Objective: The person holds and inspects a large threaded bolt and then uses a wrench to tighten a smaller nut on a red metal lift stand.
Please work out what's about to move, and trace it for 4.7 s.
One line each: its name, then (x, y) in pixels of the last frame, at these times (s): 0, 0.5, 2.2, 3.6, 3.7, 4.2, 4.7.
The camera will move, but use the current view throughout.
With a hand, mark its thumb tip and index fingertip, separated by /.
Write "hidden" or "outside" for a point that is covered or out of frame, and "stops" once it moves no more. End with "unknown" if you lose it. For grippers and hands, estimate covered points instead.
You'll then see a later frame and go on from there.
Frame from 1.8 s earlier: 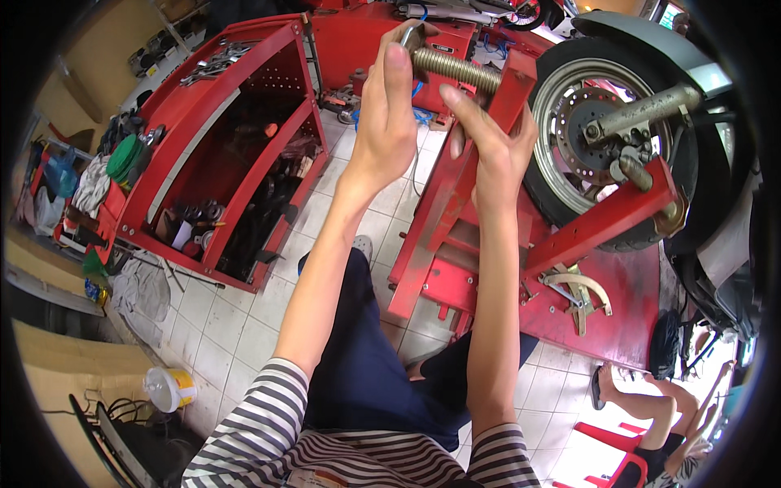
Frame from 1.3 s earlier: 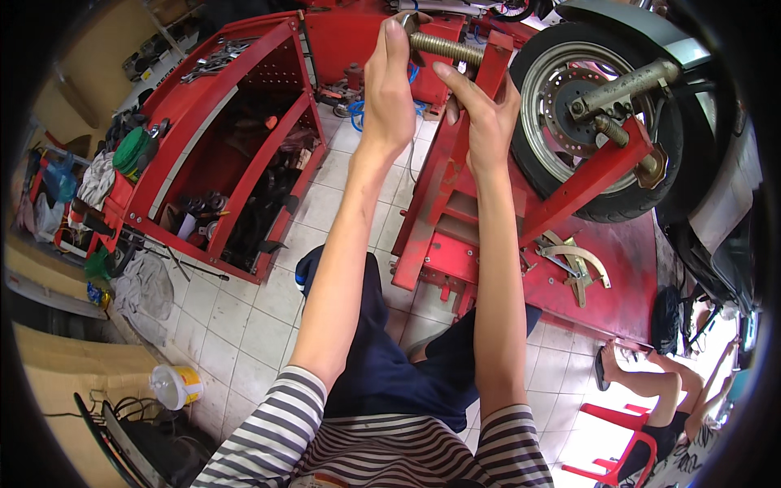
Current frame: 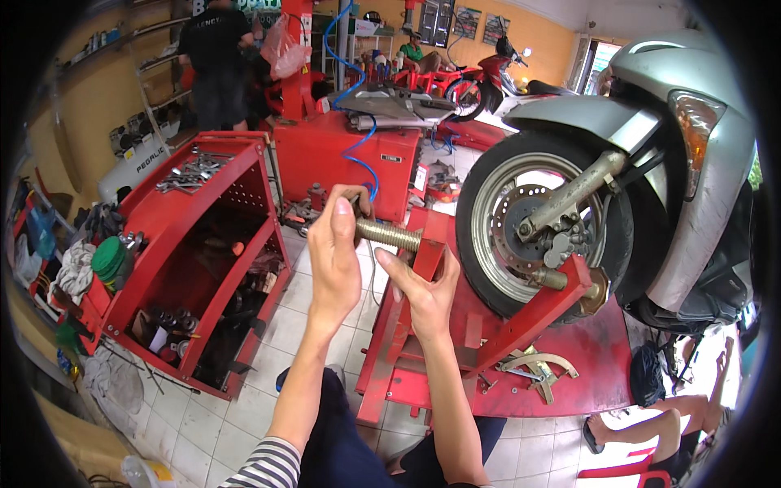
red metal U-shaped wheel stand: (415, 354) (403, 333) (405, 345) stops
left hand: (338, 197)/(366, 207) (332, 201)/(370, 202) (344, 238)/(327, 199) (338, 225)/(343, 186) (334, 233)/(328, 178) (336, 241)/(345, 193) (332, 221)/(356, 198)
right hand: (379, 253)/(398, 238) (379, 257)/(401, 241) (379, 251)/(405, 240) (381, 250)/(405, 252) (380, 251)/(404, 253) (378, 254)/(402, 247) (381, 251)/(403, 246)

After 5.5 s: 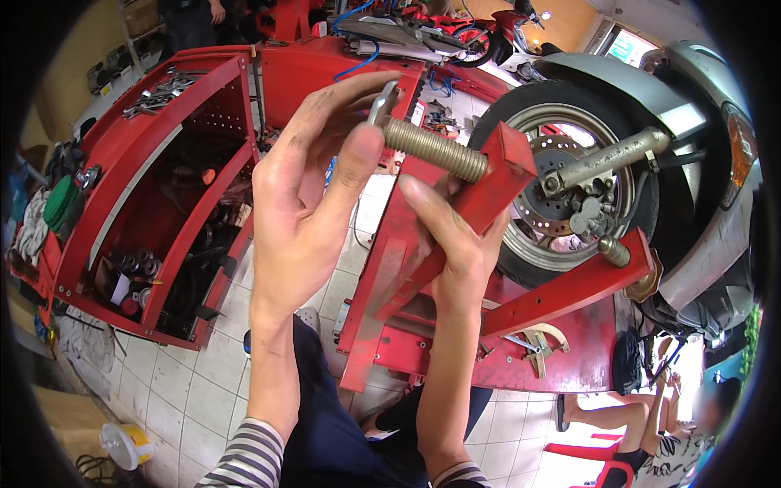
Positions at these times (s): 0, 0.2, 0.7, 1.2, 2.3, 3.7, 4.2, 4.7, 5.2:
left hand: (368, 124)/(384, 81) (342, 162)/(356, 76) (327, 137)/(366, 67) (318, 138)/(330, 66) (342, 166)/(316, 74) (382, 147)/(380, 102) (349, 130)/(391, 94) (353, 134)/(364, 108) (383, 138)/(383, 100)
right hand: (406, 173)/(439, 191) (403, 177)/(437, 193) (402, 178)/(435, 192) (402, 178)/(434, 186) (405, 178)/(435, 174) (406, 181)/(427, 170) (404, 182)/(426, 177) (399, 182)/(436, 171) (412, 176)/(428, 169)

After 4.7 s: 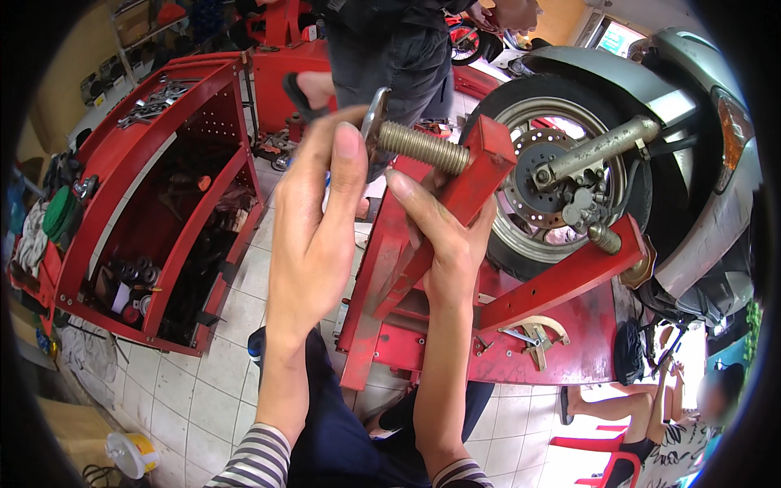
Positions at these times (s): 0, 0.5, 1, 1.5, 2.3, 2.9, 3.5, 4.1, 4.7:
large threaded bolt with disc knob: (416, 145) (421, 144) (416, 144) (417, 144) (401, 138) (423, 149) (425, 149) (440, 150) (435, 149)
red metal U-shaped wheel stand: (412, 312) (412, 315) (410, 314) (412, 316) (423, 338) (426, 332) (431, 323) (427, 327) (485, 327)
left hand: (341, 133)/(353, 108) (370, 135)/(371, 99) (365, 133)/(378, 100) (369, 157)/(374, 82) (351, 94)/(366, 93) (377, 124)/(377, 113) (335, 128)/(337, 83) (383, 146)/(399, 110) (367, 164)/(396, 159)
right hand: (389, 178)/(426, 166) (401, 172)/(417, 164) (393, 177)/(419, 174) (395, 176)/(417, 172) (381, 173)/(401, 160) (382, 181)/(404, 157) (381, 182)/(398, 158) (383, 187)/(398, 160) (373, 188)/(395, 154)

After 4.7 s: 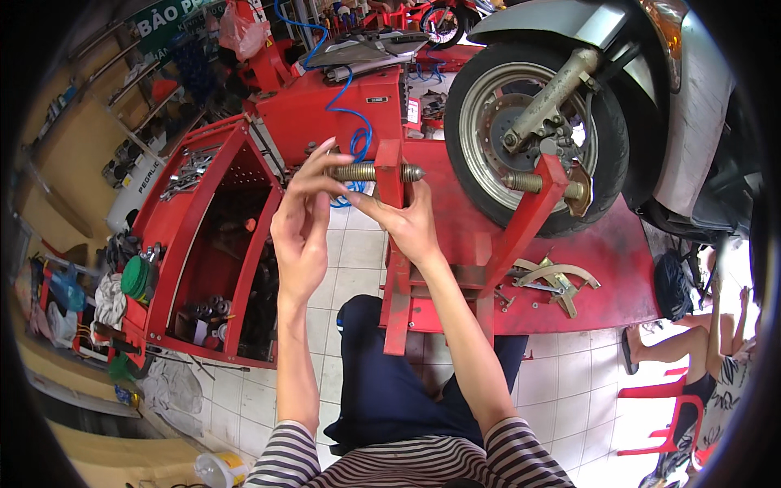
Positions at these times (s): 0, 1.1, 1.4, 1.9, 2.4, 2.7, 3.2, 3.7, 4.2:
large threaded bolt with disc knob: (361, 172) (360, 173) (357, 171) (359, 171) (362, 172) (363, 172) (363, 172) (363, 172) (360, 193)
red metal U-shaped wheel stand: (464, 278) (466, 277) (465, 278) (466, 278) (467, 277) (467, 276) (415, 281) (404, 276) (398, 285)
left hand: (332, 192)/(345, 185) (317, 155)/(351, 150) (309, 200)/(321, 190) (310, 141)/(360, 145) (334, 198)/(320, 185) (330, 257)/(316, 248) (360, 303)/(359, 297) (358, 299)/(359, 291) (315, 182)/(342, 177)
right hand: (351, 201)/(364, 173) (351, 199)/(360, 173) (349, 197)/(360, 174) (349, 199)/(360, 172) (354, 198)/(361, 174) (351, 200)/(362, 177) (355, 197)/(373, 191) (365, 202)/(384, 189) (360, 220)/(376, 193)

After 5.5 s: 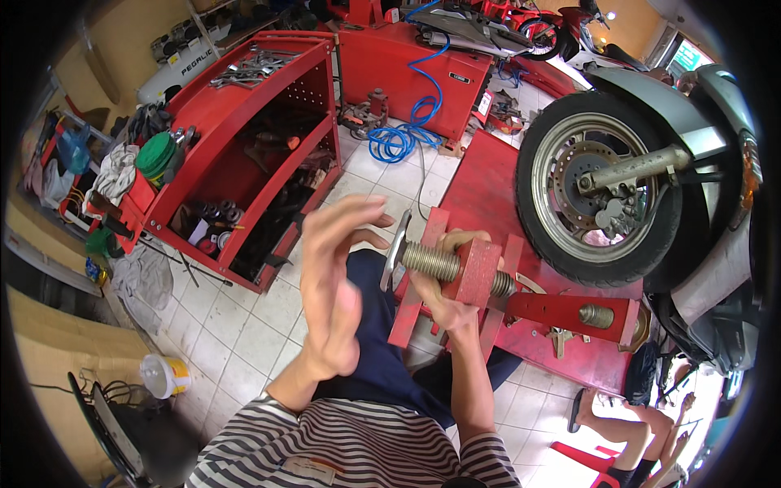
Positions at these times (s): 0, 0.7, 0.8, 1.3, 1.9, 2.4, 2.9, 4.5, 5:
large threaded bolt with disc knob: (432, 262) (442, 242) (447, 245) (445, 249) (451, 232) (454, 225) (427, 273) (463, 225) (454, 237)
red metal U-shaped wheel stand: (488, 300) (495, 305) (495, 303) (492, 302) (502, 299) (500, 297) (507, 300) (500, 301) (496, 300)
left hand: (368, 288)/(372, 218) (407, 246)/(418, 202) (387, 266)/(396, 232) (364, 267)/(370, 259) (387, 221)/(399, 179) (415, 228)/(426, 187) (365, 271)/(401, 239) (399, 228)/(423, 188) (393, 264)/(417, 237)
right hand: (409, 267)/(440, 250) (414, 244)/(439, 221) (412, 244)/(438, 220) (413, 249)/(436, 228) (411, 241)/(441, 217) (416, 236)/(443, 211) (392, 288)/(419, 250) (421, 235)/(448, 201) (415, 244)/(438, 207)

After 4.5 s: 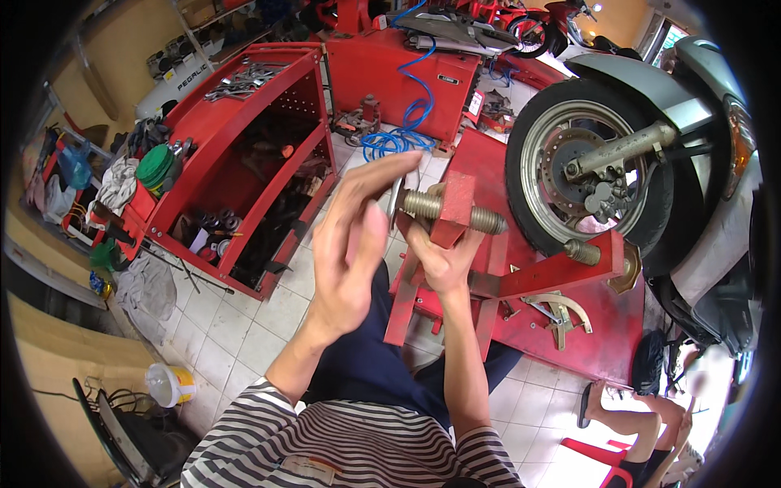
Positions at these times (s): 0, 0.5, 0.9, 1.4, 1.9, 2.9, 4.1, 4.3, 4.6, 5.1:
large threaded bolt with disc knob: (425, 205) (413, 216) (414, 212) (462, 177) stops
red metal U-shaped wheel stand: (482, 285) (476, 284) (477, 284) (479, 284) (474, 278) (459, 273) stops
brass-colored metal gauge with curved arm: (558, 312) (558, 312) (558, 312) (558, 312) (558, 312) (558, 312) (558, 300) (561, 297) (567, 302) (570, 307)
left hand: (363, 212)/(386, 175) (361, 247)/(379, 218) (357, 254)/(361, 203) (361, 248)/(357, 215) (415, 227)/(427, 217) (398, 212)/(435, 225) (395, 215)/(431, 225) (404, 218)/(430, 224) (468, 330)/(462, 309) (533, 297)/(536, 285)
right hand: (398, 225)/(422, 191) (392, 234)/(412, 196) (393, 234)/(413, 197) (395, 234)/(414, 207) (410, 197)/(429, 171) (512, 354)/(526, 353) (546, 304)/(549, 290) (551, 306)/(557, 292) (573, 333)/(584, 323) (571, 312)/(574, 301)

